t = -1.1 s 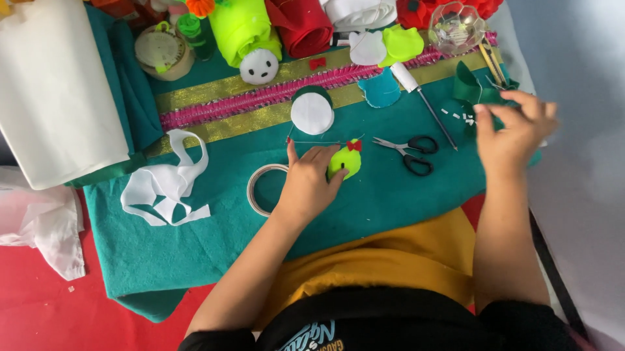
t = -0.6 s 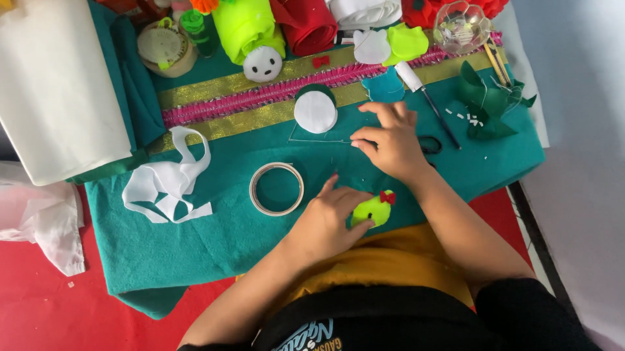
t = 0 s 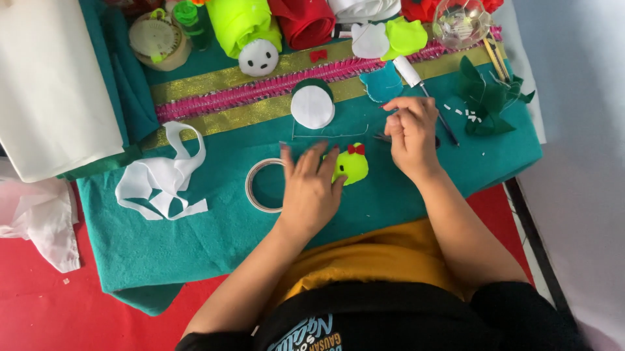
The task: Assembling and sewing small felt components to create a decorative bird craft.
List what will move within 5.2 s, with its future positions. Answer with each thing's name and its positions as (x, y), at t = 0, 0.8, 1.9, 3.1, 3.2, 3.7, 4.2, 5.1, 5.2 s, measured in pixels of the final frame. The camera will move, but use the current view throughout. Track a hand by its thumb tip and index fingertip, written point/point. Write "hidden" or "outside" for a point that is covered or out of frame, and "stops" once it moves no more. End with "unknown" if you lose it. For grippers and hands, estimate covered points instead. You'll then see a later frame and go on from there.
left hand: (343, 178)/(337, 151) (347, 186)/(337, 162) (340, 180)/(340, 156) (349, 182)/(361, 159) (352, 184)/(364, 161) (363, 196)/(367, 181) (359, 202)/(352, 213) (350, 191)/(354, 194) (352, 192)/(354, 195)
right hand: (390, 117)/(394, 135) (436, 119)/(443, 121) (426, 119)/(436, 117) (433, 116)/(432, 121) (433, 115)/(433, 120) (431, 115)/(431, 120) (438, 116)/(429, 126) (446, 122)/(435, 137) (446, 122)/(435, 139)

